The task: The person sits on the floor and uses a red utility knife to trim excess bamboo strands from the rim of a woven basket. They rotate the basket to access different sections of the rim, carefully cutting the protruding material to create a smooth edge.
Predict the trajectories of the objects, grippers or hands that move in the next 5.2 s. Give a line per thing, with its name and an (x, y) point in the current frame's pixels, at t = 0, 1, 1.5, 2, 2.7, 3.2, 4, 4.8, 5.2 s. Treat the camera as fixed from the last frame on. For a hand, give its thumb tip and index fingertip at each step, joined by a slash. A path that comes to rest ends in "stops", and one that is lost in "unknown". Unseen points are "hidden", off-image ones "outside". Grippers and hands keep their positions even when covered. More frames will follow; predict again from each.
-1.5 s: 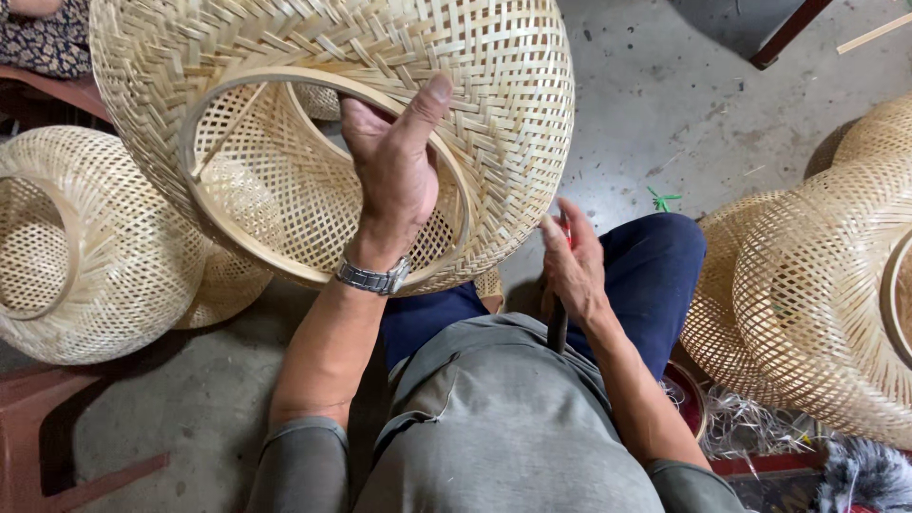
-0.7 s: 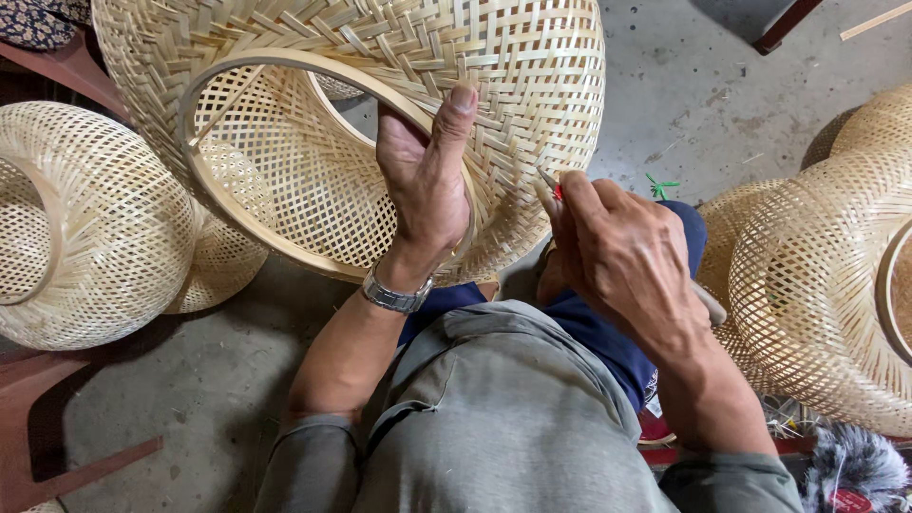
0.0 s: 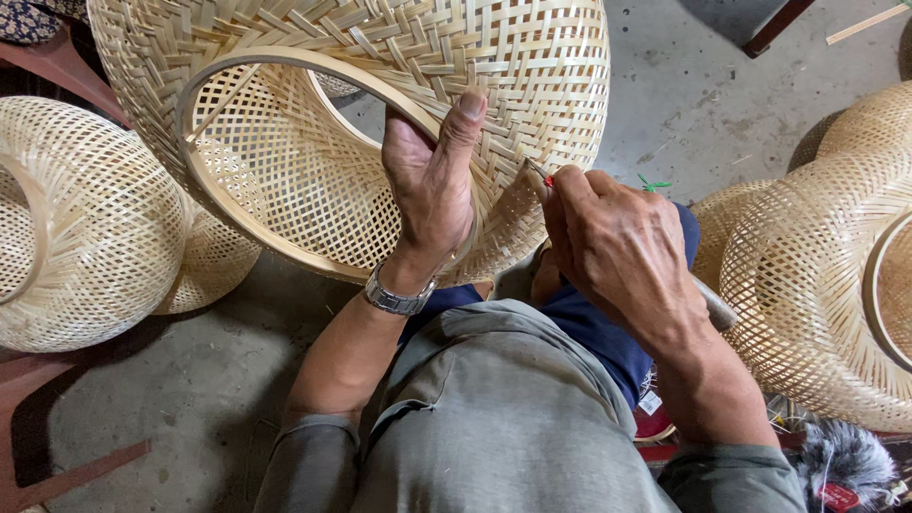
red utility knife: (550, 184) (557, 199) (546, 188) (558, 196) (571, 225) (573, 188) (543, 188) (561, 172) (552, 176)
left hand: (470, 110)/(451, 82) (482, 122)/(443, 80) (486, 123)/(462, 96) (483, 126)/(461, 104) (448, 132)/(451, 115) (483, 138)/(450, 89) (489, 134)/(493, 134) (478, 129)/(483, 142) (477, 127)/(480, 146)
right hand: (543, 191)/(573, 202) (550, 212)/(565, 203) (543, 203)/(565, 209) (544, 209)/(561, 199) (514, 215)/(533, 183) (570, 206)/(583, 167) (522, 201)/(559, 114) (548, 184)/(573, 121) (540, 194)/(588, 107)

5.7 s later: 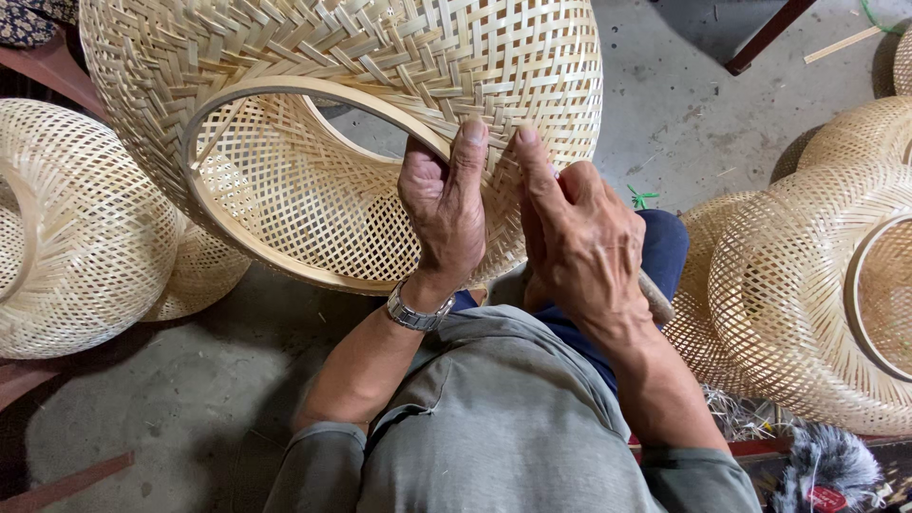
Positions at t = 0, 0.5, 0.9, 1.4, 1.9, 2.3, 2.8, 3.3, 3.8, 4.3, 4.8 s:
woven bamboo basket: (342, 114) (347, 113) (342, 111) (336, 108) (329, 110) (323, 109) (312, 105) (315, 112) (324, 114) (321, 115) (338, 113)
red utility knife: (561, 185) (563, 183) (620, 294) (551, 193) (539, 180) (588, 162) (642, 142) (539, 175) (497, 178) (534, 176) (576, 161)
left hand: (475, 130)/(480, 144) (483, 137)/(480, 175) (479, 134)/(463, 186) (473, 140)/(470, 180) (480, 138)/(483, 151) (475, 131)/(477, 140) (429, 122)/(434, 120) (444, 130)/(431, 119) (441, 139)/(453, 163) (448, 137)/(448, 156) (439, 136)/(440, 165)
right hand: (524, 195)/(528, 131) (532, 198)/(534, 145) (520, 202)/(525, 146) (534, 196)/(573, 122) (524, 184)/(546, 115) (537, 179)/(539, 127) (631, 141)/(647, 129) (529, 192)/(549, 134) (496, 205)/(497, 119) (512, 199)/(492, 140) (576, 177)/(586, 135)

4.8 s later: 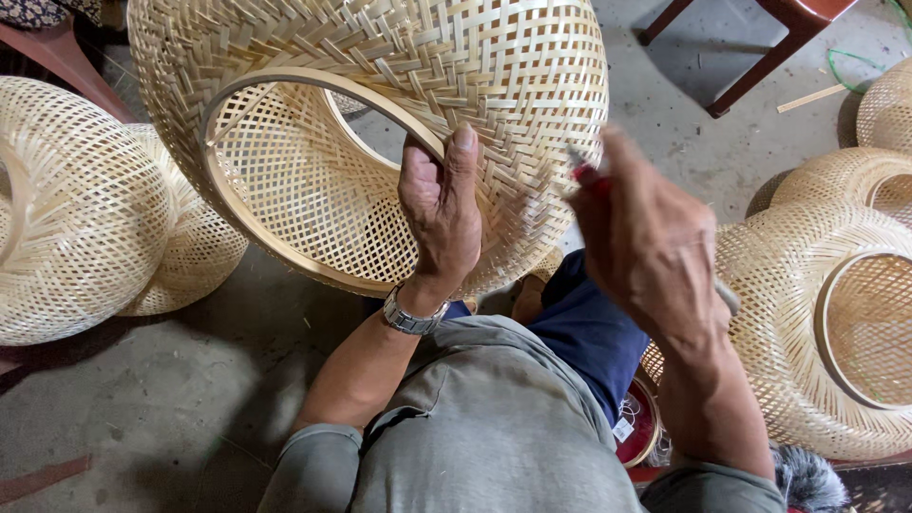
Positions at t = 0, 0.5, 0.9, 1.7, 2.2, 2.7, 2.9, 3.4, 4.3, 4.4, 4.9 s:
woven bamboo basket: (368, 111) (378, 118) (389, 122) (396, 125) (391, 99) (385, 93) (374, 88) (363, 96) (400, 102) (398, 103) (394, 107)
red utility knife: (589, 177) (741, 210) (748, 197) (659, 124) (579, 177) (573, 176) (635, 166) (617, 174) (617, 222) (617, 222) (597, 212)
left hand: (463, 142)/(459, 171) (465, 139)/(473, 129) (468, 146)/(474, 139) (492, 165)/(462, 138) (482, 178)/(457, 138) (489, 185)/(458, 139) (479, 181)/(440, 129) (476, 181)/(441, 134) (492, 132)/(462, 163) (497, 131)/(464, 163) (503, 137)/(494, 117)
right hand: (588, 192)/(599, 153) (533, 207)/(505, 144) (528, 211)/(491, 163) (645, 135)/(667, 105) (558, 203)/(608, 117) (553, 192)/(581, 131) (638, 162)/(673, 117) (603, 182)/(625, 146) (560, 209)/(621, 141) (567, 209)/(619, 147) (626, 222)/(650, 166)

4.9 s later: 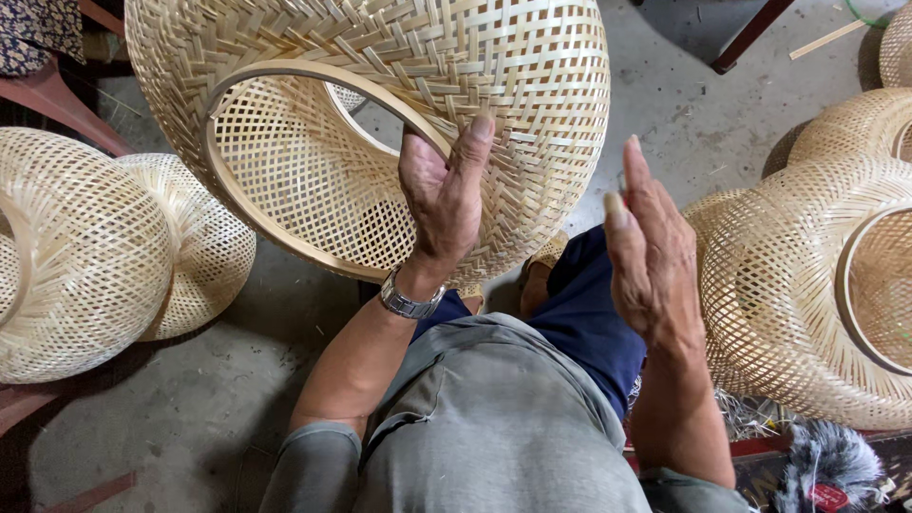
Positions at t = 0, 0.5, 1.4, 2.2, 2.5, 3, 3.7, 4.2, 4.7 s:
red utility knife: (587, 195) (557, 185) (548, 179) (546, 188) (549, 185) (570, 200) (546, 187) stops
left hand: (480, 129)/(471, 109) (490, 131)/(479, 125) (485, 138)/(471, 140) (500, 138)/(474, 118) (501, 136)/(477, 124) (486, 132)/(457, 104) (486, 132)/(461, 128) (488, 135)/(459, 109) (492, 136)/(465, 131)
right hand: (616, 202)/(637, 141) (552, 200)/(570, 184) (548, 194)/(565, 178) (544, 203)/(558, 198) (543, 199)/(557, 189) (553, 197)/(562, 180) (539, 198)/(558, 202) (542, 192)/(564, 208) (540, 194)/(577, 216)

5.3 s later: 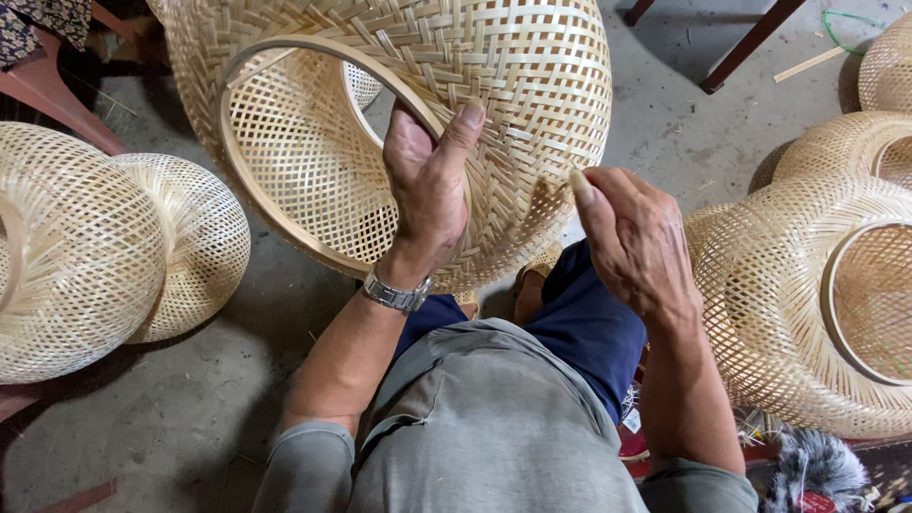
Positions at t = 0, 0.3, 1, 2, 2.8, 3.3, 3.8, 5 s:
red utility knife: (560, 181) (564, 178) (545, 174) (556, 185) (573, 190) (577, 196) (555, 187) (561, 194)
left hand: (476, 107)/(449, 110) (487, 132)/(474, 126) (494, 140)/(469, 117) (493, 144)/(468, 135) (498, 147)/(474, 119) (473, 140)/(464, 118) (479, 136)/(464, 106) (503, 152)/(482, 128)
right hand: (585, 179)/(577, 180) (558, 191)/(570, 177) (541, 193)/(564, 196) (540, 196)/(556, 178) (521, 188)/(539, 158) (515, 199)/(540, 158) (551, 208)/(566, 186) (547, 205)/(562, 171)

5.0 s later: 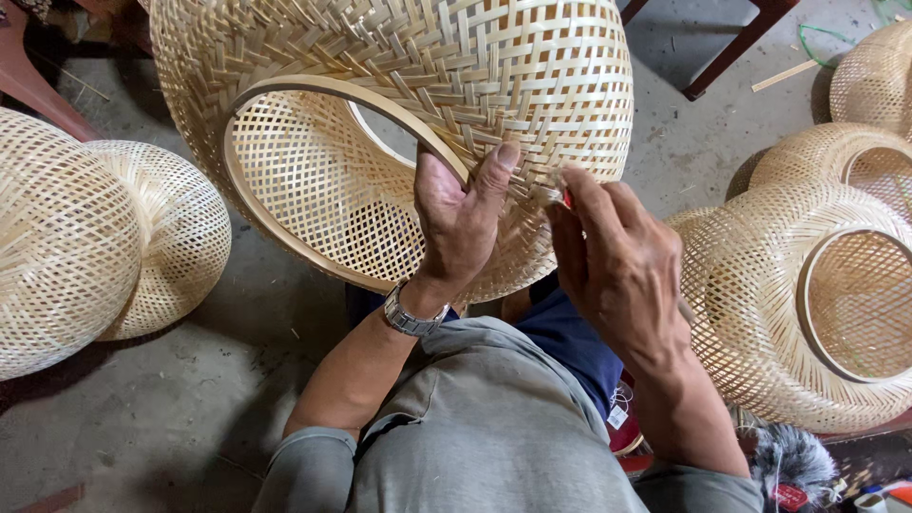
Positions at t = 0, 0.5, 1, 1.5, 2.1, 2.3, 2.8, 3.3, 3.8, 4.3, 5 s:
red utility knife: (564, 198) (587, 214) (613, 191) (569, 191) (559, 188) (558, 187) (555, 183) (601, 223) (581, 207) (582, 200) (559, 195)
left hand: (508, 154)/(486, 130) (505, 154)/(478, 108) (485, 139)/(469, 182) (509, 146)/(496, 124) (515, 154)/(506, 130) (514, 154)/(505, 128) (506, 152)/(498, 133) (508, 155)/(499, 132) (503, 159)/(486, 122) (491, 155)/(480, 130) (510, 160)/(500, 138)
right hand: (550, 209)/(566, 175) (533, 201)/(553, 170) (608, 195)/(600, 156) (565, 213)/(583, 180) (555, 205)/(582, 203) (553, 205)/(581, 200) (554, 197)/(575, 188) (529, 217)/(558, 180) (527, 197)/(541, 171) (569, 206)/(589, 200) (556, 215)/(584, 218)

